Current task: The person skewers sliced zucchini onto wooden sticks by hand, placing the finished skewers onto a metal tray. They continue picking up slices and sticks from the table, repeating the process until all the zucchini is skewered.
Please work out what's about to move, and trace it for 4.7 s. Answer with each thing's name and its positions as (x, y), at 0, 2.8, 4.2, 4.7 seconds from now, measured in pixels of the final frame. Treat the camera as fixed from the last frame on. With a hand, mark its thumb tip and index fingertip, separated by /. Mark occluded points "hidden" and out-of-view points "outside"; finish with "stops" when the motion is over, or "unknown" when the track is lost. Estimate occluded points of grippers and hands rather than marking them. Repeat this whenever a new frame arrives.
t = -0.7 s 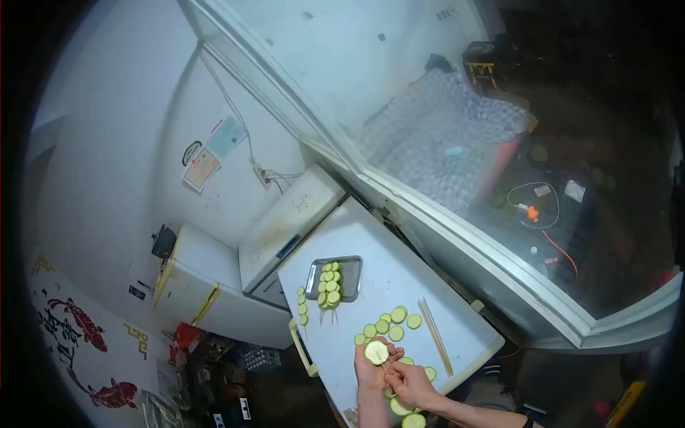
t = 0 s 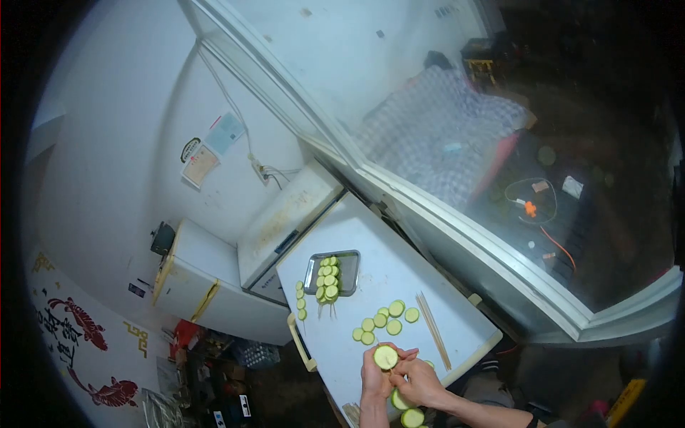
wooden skewer loaded with zucchini slices: (396, 383) (344, 277) stops
thin wooden skewer: hidden hidden (431, 329) (388, 368)
left hand: (377, 349)/(395, 350) outside/(199, 421) outside outside
right hand: (391, 378)/(394, 377) (353, 300)/(357, 301) (435, 339)/(441, 339) (386, 362)/(382, 356)

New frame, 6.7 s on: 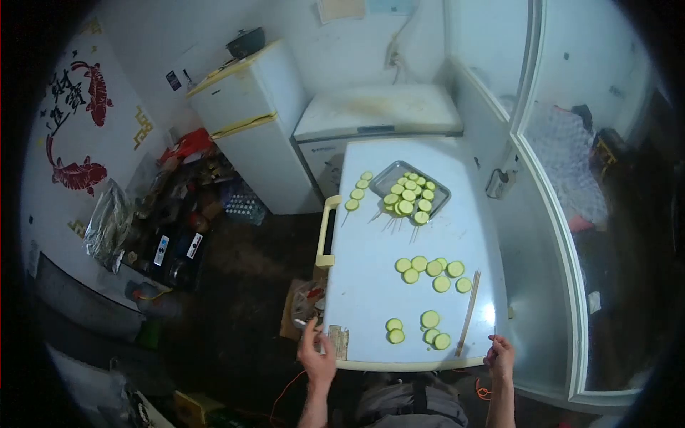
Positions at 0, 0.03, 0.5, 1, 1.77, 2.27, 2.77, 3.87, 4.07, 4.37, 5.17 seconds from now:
thin wooden skewer: (493, 358) (494, 358) (489, 363) (483, 372) hidden hidden (492, 366) (509, 350) (493, 355) (480, 361) (516, 352)
round zucchini slice: (463, 285) (463, 285) (463, 285) (463, 285) (463, 285) (463, 285) (463, 285) (467, 277) (446, 279) (450, 281) (484, 279)
left hand: (321, 337)/(315, 320) (316, 334)/(310, 321) (265, 298)/(265, 293) (361, 341)/(360, 330) unknown

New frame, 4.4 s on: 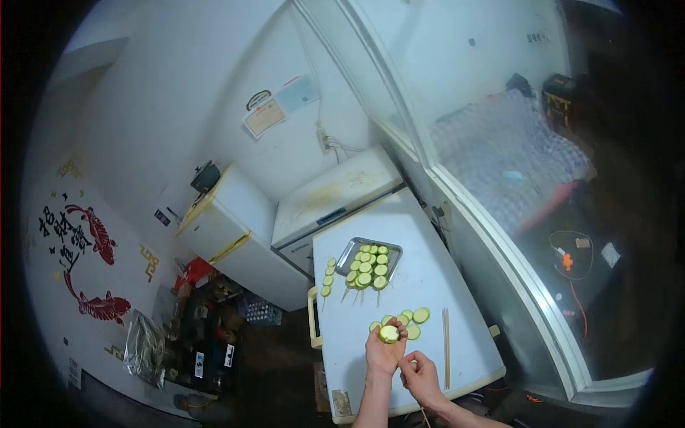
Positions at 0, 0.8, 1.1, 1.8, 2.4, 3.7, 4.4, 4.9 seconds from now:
thin wooden skewer: (416, 396) (445, 384) (433, 388) (428, 384) stops
round zucchini slice: (389, 334) (405, 327) (405, 323) (406, 322) (406, 322) (411, 326) stops
left hand: (377, 326)/(392, 323) (397, 318)/(416, 316) (393, 313)/(416, 306) (396, 312)/(415, 312) (400, 312)/(413, 313) (406, 317)/(420, 319) stops
right hand: (400, 362)/(402, 365) (436, 344)/(432, 344) (420, 355)/(421, 357) (420, 352)/(420, 358) (422, 351)/(421, 357) (423, 349)/(423, 350) (427, 345)/(426, 348) (423, 353)/(425, 352)

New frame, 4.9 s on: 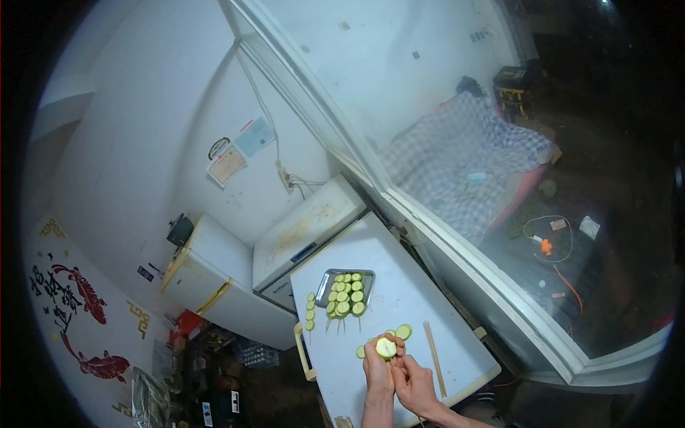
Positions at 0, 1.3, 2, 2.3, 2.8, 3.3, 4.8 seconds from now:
thin wooden skewer: (406, 393) (375, 360) (367, 346) (363, 330) (362, 324) (360, 323) (422, 345)
round zucchini slice: (385, 348) (374, 356) (370, 354) (377, 360) (380, 363) (379, 361) (420, 395)
left hand: (375, 341)/(390, 341) (362, 346)/(380, 347) (358, 346)/(377, 346) (362, 349)/(386, 349) (364, 352)/(388, 352) (362, 352)/(387, 350) (413, 381)/(433, 387)
right hand: (395, 369)/(397, 369) (384, 383)/(389, 386) (387, 384)/(390, 387) (386, 377)/(386, 379) (388, 379)/(387, 382) (393, 375)/(386, 381) (424, 300)/(413, 304)

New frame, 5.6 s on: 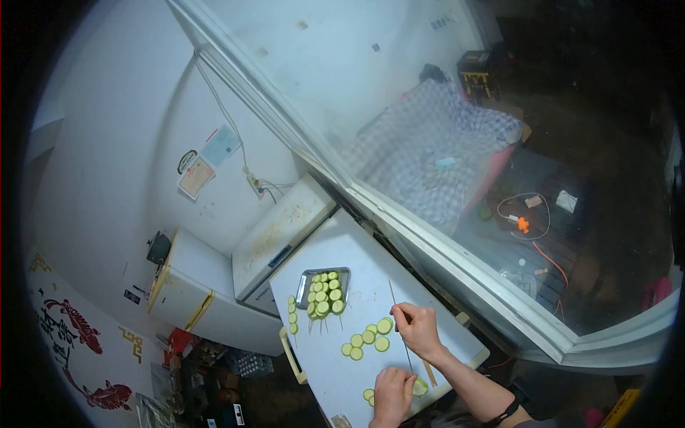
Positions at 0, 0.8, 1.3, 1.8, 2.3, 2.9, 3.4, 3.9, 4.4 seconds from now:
thin wooden skewer: (405, 342) (404, 352) (402, 353) (404, 352) (408, 350) (414, 349) (406, 370) (417, 411) (424, 409)
round zucchini slice: hidden (422, 403) (423, 402) (422, 400) (427, 399) (430, 400) (414, 406) outside outside
left hand: (416, 377)/(408, 377) (400, 351)/(403, 351) (399, 351)/(404, 351) (400, 351)/(403, 352) (402, 349)/(405, 350) (377, 352)/(377, 355) (293, 419)/(282, 413) (340, 381)/(339, 378) (375, 396)/(358, 396)
right hand: (395, 310)/(393, 314) (393, 319)/(387, 328) (391, 321)/(385, 328) (392, 321)/(386, 328) (396, 318)/(390, 325) (405, 313)/(397, 322) (392, 326)/(389, 332) (409, 375)/(411, 378) (420, 368)/(421, 372)

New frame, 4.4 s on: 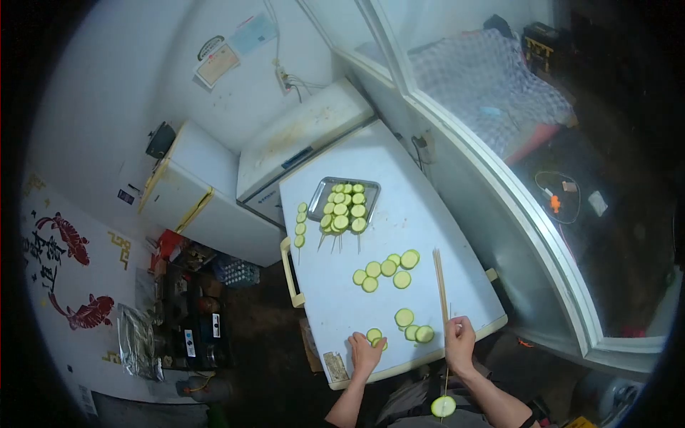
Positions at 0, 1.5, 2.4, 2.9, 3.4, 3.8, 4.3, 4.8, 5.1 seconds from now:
thin wooden skewer: (446, 371) (446, 339) (445, 335) (448, 337) (453, 339) stops
round zucchini slice: (443, 407) hidden hidden hidden hidden hidden (457, 384) stops
round zucchini slice: (380, 343) (425, 260) (423, 260) (426, 260) (431, 263) (433, 264) (429, 270) (426, 268) (431, 274)
left hand: (384, 341)/(364, 337) (418, 251)/(441, 253) (423, 252)/(437, 253) (431, 252)/(443, 254) (432, 253)/(448, 255) (434, 254)/(451, 256) (432, 259)/(450, 263) (428, 258)/(447, 260) (434, 265)/(453, 268)
right hand: (453, 322)/(452, 327) (446, 297)/(444, 302) (449, 296)/(446, 302) (454, 295)/(450, 296) (456, 293)/(453, 293) (456, 289)/(453, 288) (451, 290)/(450, 292) (446, 300)/(447, 298) (451, 301)/(450, 305)

